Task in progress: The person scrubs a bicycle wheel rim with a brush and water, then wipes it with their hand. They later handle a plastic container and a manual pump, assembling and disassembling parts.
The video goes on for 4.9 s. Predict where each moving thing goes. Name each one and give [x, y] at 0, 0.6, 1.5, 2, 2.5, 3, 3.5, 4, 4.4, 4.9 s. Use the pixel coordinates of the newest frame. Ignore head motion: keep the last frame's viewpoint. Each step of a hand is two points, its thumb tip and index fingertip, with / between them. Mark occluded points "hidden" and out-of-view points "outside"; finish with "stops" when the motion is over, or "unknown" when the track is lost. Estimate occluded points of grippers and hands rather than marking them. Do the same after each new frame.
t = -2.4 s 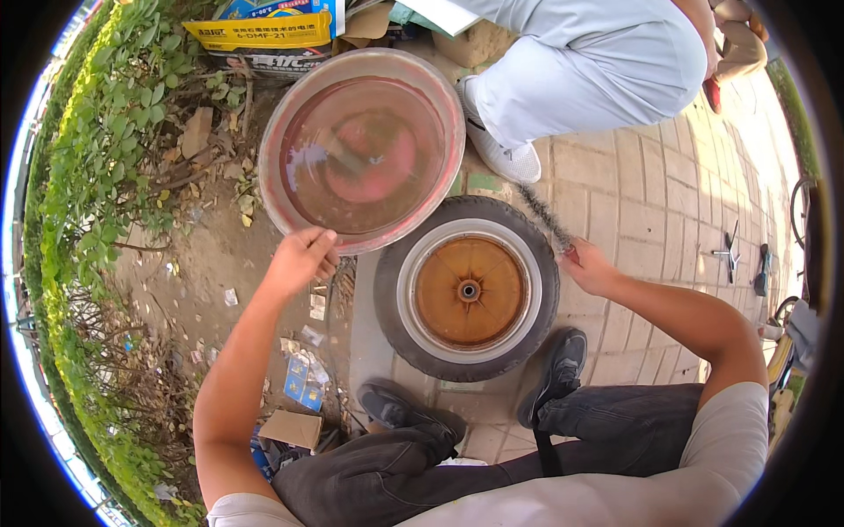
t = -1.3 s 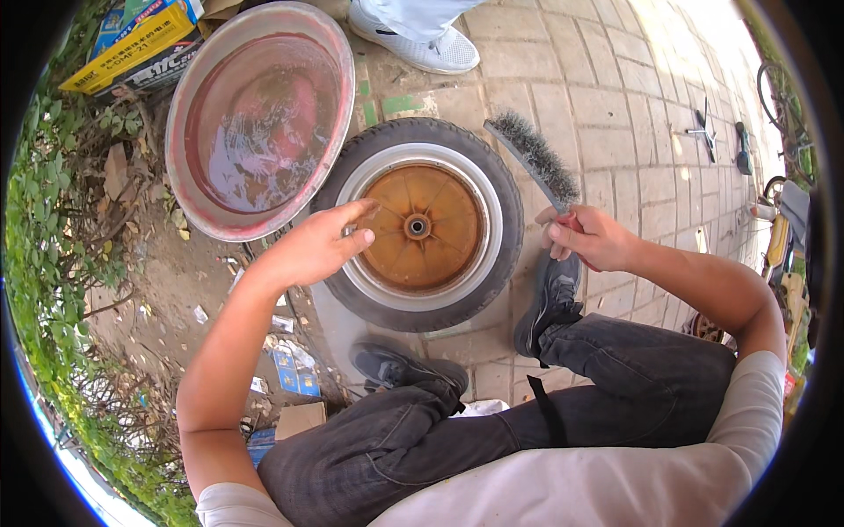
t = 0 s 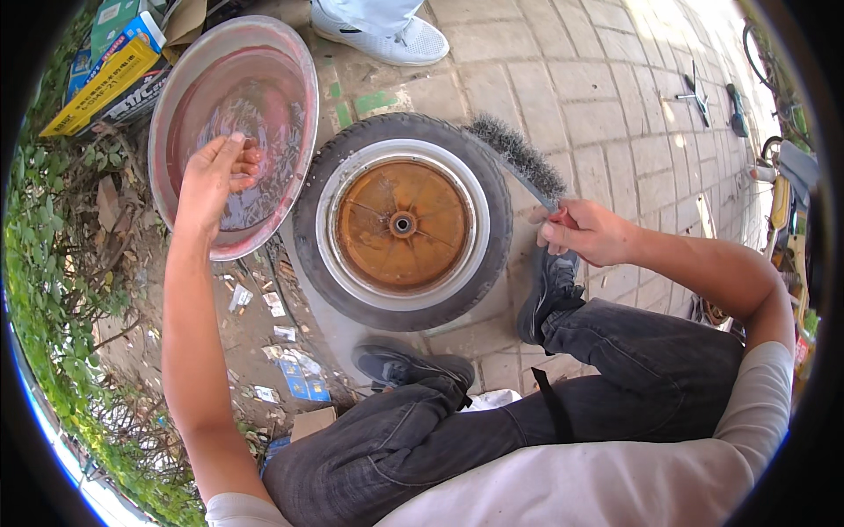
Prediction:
wire brush with red handle: [529, 177] [527, 181] [528, 188] [506, 174] [523, 189] [510, 180] [521, 194] [511, 184] [511, 193] [503, 186]
left hand: [242, 139]/[252, 142] [249, 154]/[236, 196] [214, 159]/[222, 168] [336, 193]/[347, 203] [218, 154]/[225, 161] [324, 168]/[341, 186] [226, 154]/[228, 166] [305, 174]/[311, 193] [230, 151]/[235, 164] [340, 192]/[354, 202]
right hand: [544, 228]/[538, 225] [541, 230]/[538, 229] [542, 239]/[549, 242] [528, 227]/[532, 230] [540, 239]/[547, 243] [532, 235]/[532, 229] [539, 242]/[546, 245] [530, 234]/[543, 237] [533, 242]/[544, 245] [527, 234]/[539, 237]

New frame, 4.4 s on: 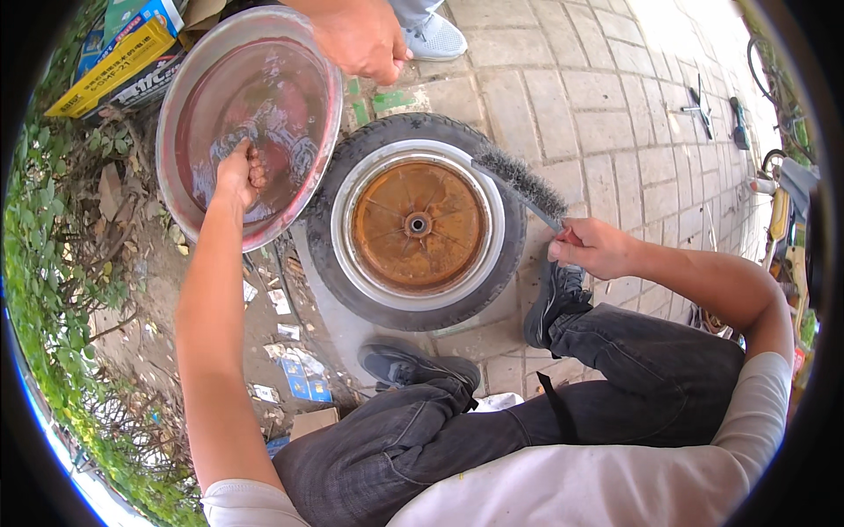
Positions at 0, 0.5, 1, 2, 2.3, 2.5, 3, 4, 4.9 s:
small wheel with rusty hub and black tire: [417, 223] [417, 223] [417, 223] [422, 220] [422, 224] [422, 223] [427, 231] [436, 231] [449, 238]
wire brush with red handle: [531, 199] [525, 192] [532, 197] [488, 178] [446, 178] [456, 174] [487, 179] [504, 204] [495, 203]
left hand: [250, 139]/[255, 152] [370, 186]/[380, 198] [243, 150]/[248, 163] [338, 250]/[336, 254] [351, 254]/[334, 254] [356, 252]/[336, 256] [364, 268]/[349, 260] [389, 276]/[367, 259] [391, 269]/[367, 259]
right hand: [552, 247]/[560, 251] [546, 239]/[556, 243] [552, 246]/[563, 250] [549, 194]/[539, 174] [516, 180]/[477, 160] [527, 175]/[490, 154] [562, 183]/[520, 166] [544, 221]/[535, 216] [524, 227]/[515, 213]

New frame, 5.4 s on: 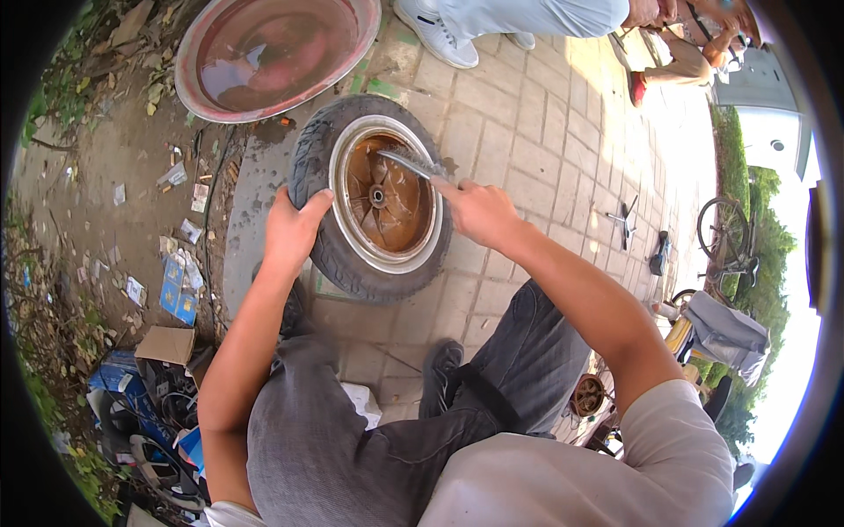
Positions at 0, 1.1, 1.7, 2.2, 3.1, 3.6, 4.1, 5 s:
small wheel with rusty hub and black tire: [372, 198] [362, 201] [359, 193] [356, 189] [367, 186] [373, 192] stops
wire brush with red handle: [418, 169] [420, 225] [418, 194] [413, 188] [412, 204] [413, 224] [407, 199] [411, 209]
left hand: [325, 190]/[307, 186] [323, 197]/[294, 180] [341, 166]/[310, 143] [341, 150]/[304, 130] [357, 137]/[314, 119] [359, 156]/[320, 108] [362, 156]/[322, 109] [360, 144]/[328, 100]
right hand: [461, 209]/[440, 178] [459, 249]/[439, 232] [460, 209]/[443, 197] [462, 209]/[431, 182] [446, 226]/[426, 194] [432, 253]/[424, 245] [426, 236]/[422, 219] [429, 239]/[425, 225]

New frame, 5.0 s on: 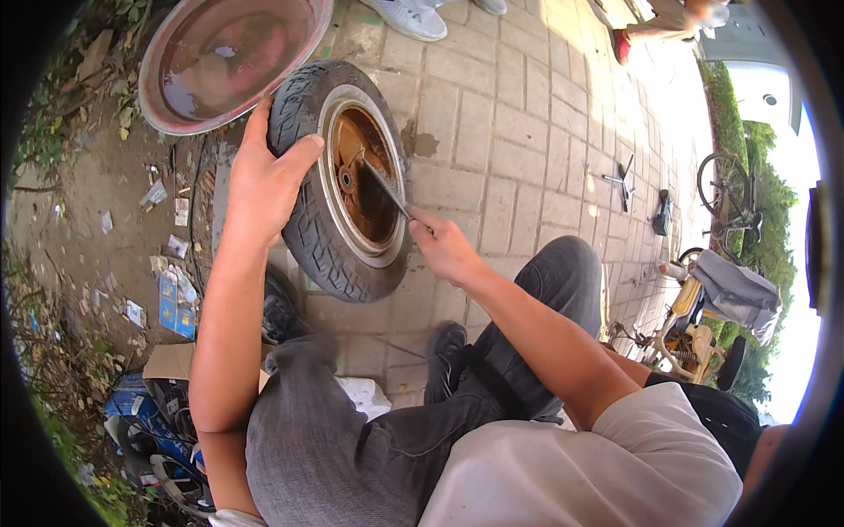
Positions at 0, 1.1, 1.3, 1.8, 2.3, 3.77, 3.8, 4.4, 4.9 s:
small wheel with rusty hub and black tire: [342, 180] [341, 177] [341, 175] [345, 167] [333, 163] [327, 195] [328, 197] [327, 190] [328, 187]
wire brush with red handle: [392, 195] [389, 179] [384, 170] [392, 174] [383, 164] [379, 201] stops
left hand: [316, 135]/[282, 95] [312, 129]/[284, 89] [311, 123]/[284, 87] [321, 109]/[292, 77] [317, 184]/[249, 148] [298, 159]/[255, 117] [298, 159]/[254, 116] [301, 154]/[259, 109] [299, 139]/[266, 95]
right hand: [414, 224]/[409, 210] [415, 215]/[410, 202] [409, 204]/[404, 188] [415, 209]/[409, 191] [409, 196]/[404, 182] [405, 233]/[399, 220] [407, 240]/[400, 225] stops

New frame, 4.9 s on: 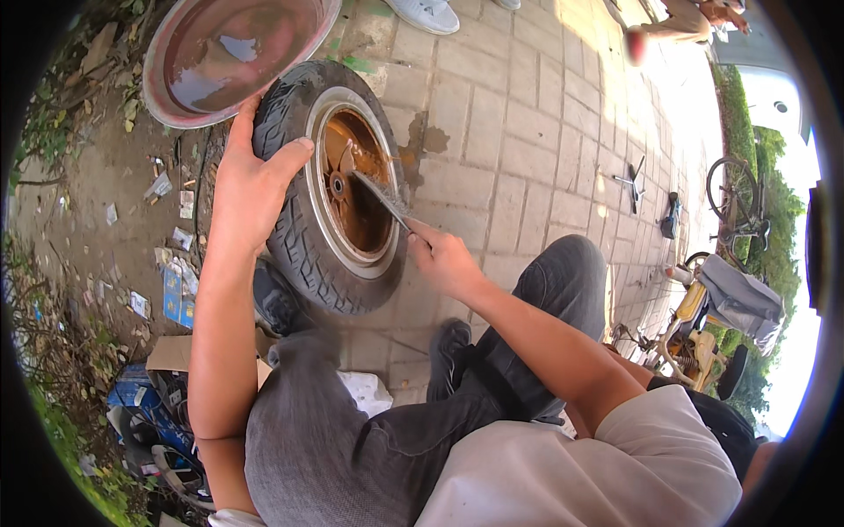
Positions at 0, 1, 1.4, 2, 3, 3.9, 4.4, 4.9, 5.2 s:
small wheel with rusty hub and black tire: [332, 186] [316, 204] [316, 201] [316, 198] [316, 201] [322, 194] [333, 172] stops
wire brush with red handle: [386, 203] [377, 211] [369, 185] [383, 191] [391, 173] [400, 199] [391, 210] [398, 190] [403, 196]
left hand: [302, 137]/[269, 92] [249, 185]/[226, 151] [253, 185]/[230, 147] [260, 176]/[236, 138] [264, 178]/[236, 139] [283, 159]/[248, 114] [306, 158]/[272, 100] stops
right hand: [416, 236]/[407, 218] [399, 237]/[393, 220] [398, 217]/[391, 203] [413, 218]/[406, 204] [430, 185]/[420, 180] [439, 208]/[428, 202] [439, 219]/[423, 215] [449, 218]/[445, 208] [457, 228]/[450, 215]

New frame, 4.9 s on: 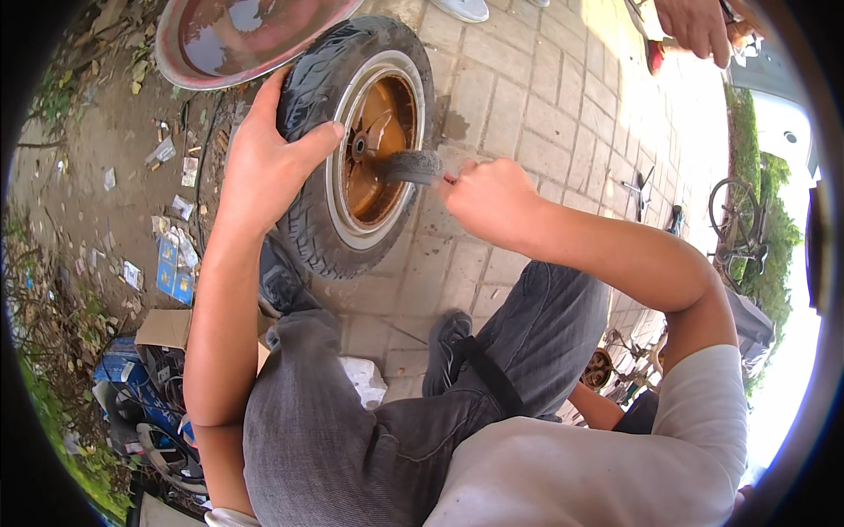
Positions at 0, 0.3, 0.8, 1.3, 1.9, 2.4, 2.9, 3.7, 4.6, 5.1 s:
small wheel with rusty hub and black tire: [353, 146] [356, 146] [356, 147] [364, 165] [360, 168] stops
wire brush with red handle: [419, 171] [424, 177] [440, 193] [455, 194] [519, 129] [532, 97] [549, 157] [611, 165] [475, 417] hidden
left hand: [334, 123]/[299, 67] [340, 123]/[301, 65] [325, 129]/[293, 79] [290, 165]/[269, 132] [274, 161]/[264, 148] [255, 175]/[237, 161] [244, 174]/[227, 164] [223, 184]/[213, 172] [568, 115]/[551, 84] [558, 137]/[564, 117]
right hand: [470, 205]/[466, 194] [476, 216]/[470, 202] [482, 228]/[469, 213] [497, 229]/[488, 217] [551, 147]/[534, 151] [530, 118]/[526, 109] [541, 183]/[545, 175] [621, 197]/[608, 190] [476, 434]/[474, 436] [483, 497]/[478, 502]

